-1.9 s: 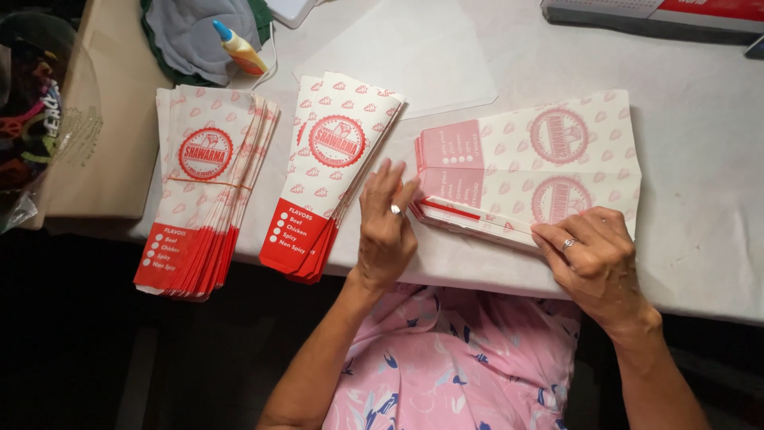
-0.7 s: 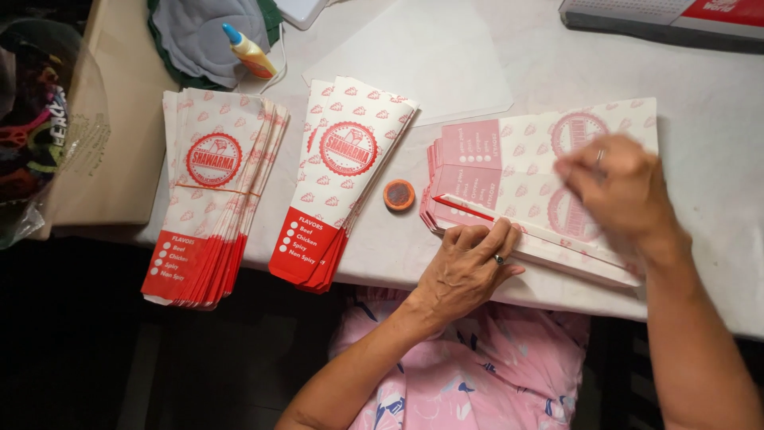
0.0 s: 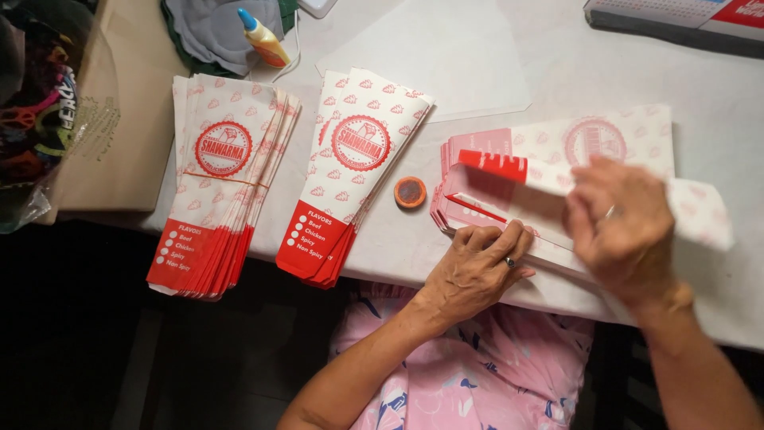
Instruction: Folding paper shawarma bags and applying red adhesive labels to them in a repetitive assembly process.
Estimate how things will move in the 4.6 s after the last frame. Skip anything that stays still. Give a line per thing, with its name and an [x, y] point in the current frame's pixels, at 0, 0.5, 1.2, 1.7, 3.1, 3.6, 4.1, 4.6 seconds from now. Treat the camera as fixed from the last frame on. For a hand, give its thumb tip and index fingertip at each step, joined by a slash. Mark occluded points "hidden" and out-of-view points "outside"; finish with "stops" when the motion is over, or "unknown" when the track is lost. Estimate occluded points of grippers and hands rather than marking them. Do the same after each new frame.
red and white shawarma paper bag: [561, 189] [570, 208] [576, 214] [576, 218] [573, 221] [570, 219] [568, 219] [562, 211]
left hand: [536, 269]/[530, 231] [524, 255]/[529, 236] [482, 204]/[489, 214] [479, 198]/[487, 213] [489, 205]/[496, 216] [494, 212]/[487, 227] [513, 237]/[521, 215] [521, 314]/[550, 240]
right hand: [575, 190]/[577, 188] [535, 227]/[542, 229] [573, 242]/[569, 243] [609, 258]/[602, 258] [627, 273]/[628, 275] [638, 271]/[628, 270] [615, 282]/[610, 267] [551, 231]/[561, 224]

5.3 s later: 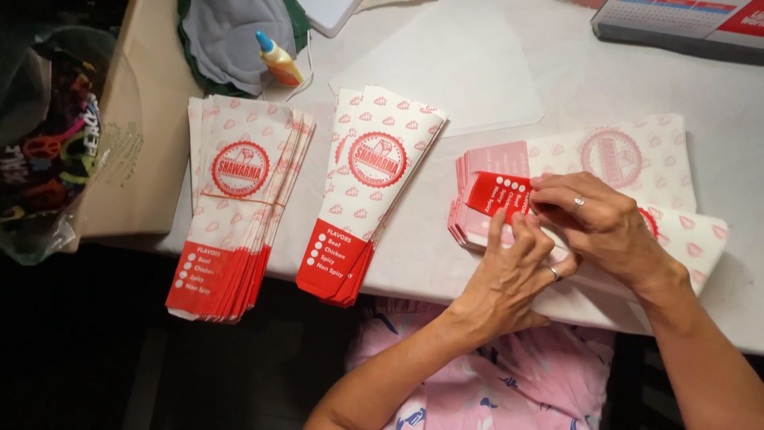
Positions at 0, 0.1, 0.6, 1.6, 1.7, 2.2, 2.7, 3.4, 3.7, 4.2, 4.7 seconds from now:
red and white shawarma paper bag: [597, 227] [601, 220] [579, 227] [585, 224] [580, 228] [583, 230] [585, 228] [589, 226] [584, 226] [591, 231] [533, 158]
small round orange cap: [538, 207] [562, 208] [654, 210] hidden hidden hidden [664, 280] [698, 262] [711, 254] [732, 244] [748, 245]
left hand: [545, 317]/[567, 255] [546, 318]/[568, 260] [543, 326]/[582, 247] [537, 322]/[582, 247] [537, 322]/[580, 248] [539, 324]/[580, 247] [536, 324]/[582, 249] [535, 320]/[561, 266] [545, 324]/[587, 252] [527, 231]/[543, 237] [464, 154]/[488, 129]
right hand: [537, 214]/[533, 197] [513, 202]/[508, 183] [653, 224]/[653, 206] [658, 224]/[665, 209] [583, 208]/[585, 195] [634, 222]/[635, 200] [657, 296]/[660, 277] [451, 198]/[451, 186] [632, 215]/[635, 200] [721, 240]/[733, 237] [739, 243]/[748, 241]

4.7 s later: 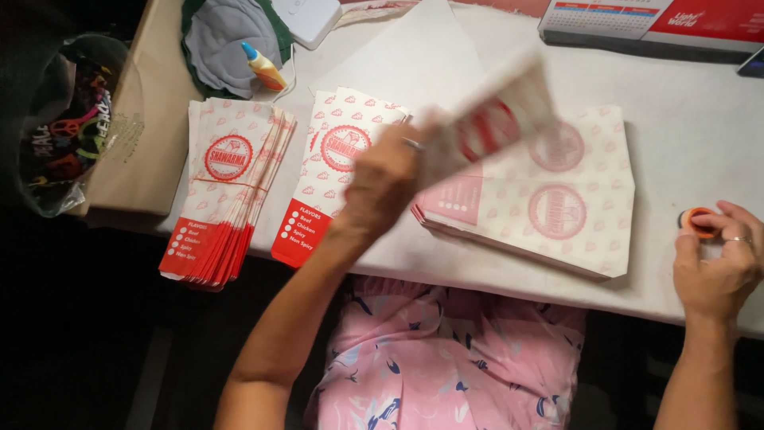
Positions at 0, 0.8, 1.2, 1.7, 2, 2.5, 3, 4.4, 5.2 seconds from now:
red and white shawarma paper bag: [472, 135] [339, 164] stops
left hand: [422, 139]/[435, 113] [340, 220]/[313, 184] [391, 217]/[356, 165] [433, 225]/[434, 170] [438, 230]/[433, 169] [441, 225]/[429, 180] [443, 227]/[428, 186] [438, 224]/[425, 199] [442, 224]/[418, 205]
right hand: [694, 223]/[700, 221] [560, 249]/[565, 237] [567, 270]/[594, 228] [589, 280]/[624, 236] [587, 277]/[625, 233] [592, 279]/[628, 243] [592, 279]/[628, 243] [590, 278]/[623, 249] [584, 268]/[609, 246]

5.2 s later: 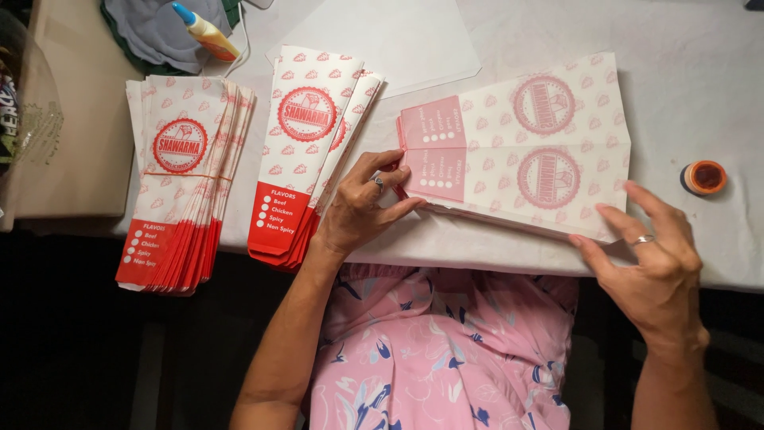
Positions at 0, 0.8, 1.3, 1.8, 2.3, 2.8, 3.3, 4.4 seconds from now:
right hand: [577, 233]/[604, 209] [505, 213]/[512, 211] [502, 211]/[514, 211] [503, 211]/[513, 207] [500, 209]/[513, 208] stops

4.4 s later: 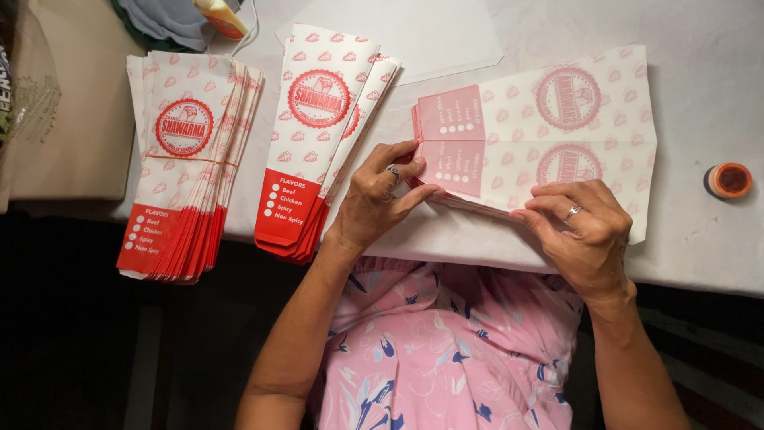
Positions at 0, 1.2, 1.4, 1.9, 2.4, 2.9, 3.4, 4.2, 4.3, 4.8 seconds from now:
left hand: [437, 188]/[416, 167] [445, 192]/[420, 166] [444, 194]/[421, 164] [443, 179]/[422, 169] [450, 197]/[424, 166] [447, 197]/[422, 166] [445, 198]/[424, 166] [448, 199]/[423, 168] [445, 192]/[421, 169] [440, 183]/[428, 159]
right hand: [512, 206]/[531, 206] [507, 205]/[532, 206] [507, 205]/[531, 206] [512, 199]/[531, 203] [514, 195]/[531, 203] [512, 201]/[530, 202] [505, 207]/[529, 202] [516, 193]/[530, 202] [515, 192]/[530, 204] [473, 196]/[477, 197]

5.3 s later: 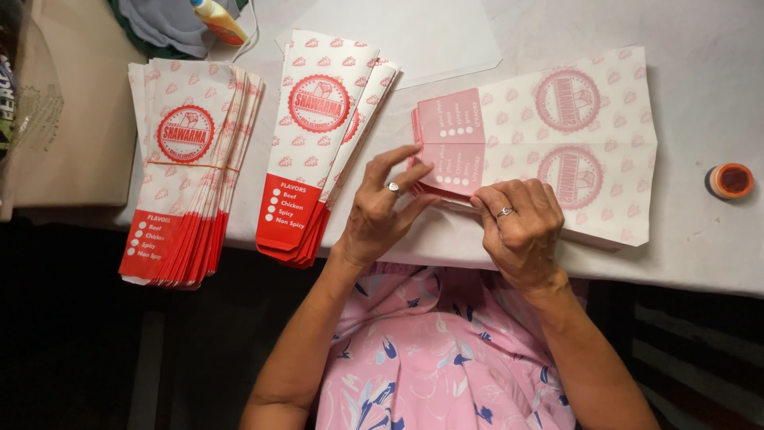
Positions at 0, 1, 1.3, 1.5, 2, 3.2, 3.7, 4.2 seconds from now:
left hand: [440, 195]/[432, 164] [437, 189]/[429, 185] [436, 185]/[429, 187] [436, 176]/[429, 181] [440, 173]/[427, 178] [484, 231]/[493, 189] [488, 248]/[507, 195] [491, 251]/[513, 199]
right hand: [474, 192]/[480, 196] [474, 195]/[481, 201] [474, 195]/[481, 200] [479, 190]/[488, 194] [484, 193]/[486, 188] [514, 196]/[518, 191] [540, 204]/[554, 206] [543, 208]/[548, 206]

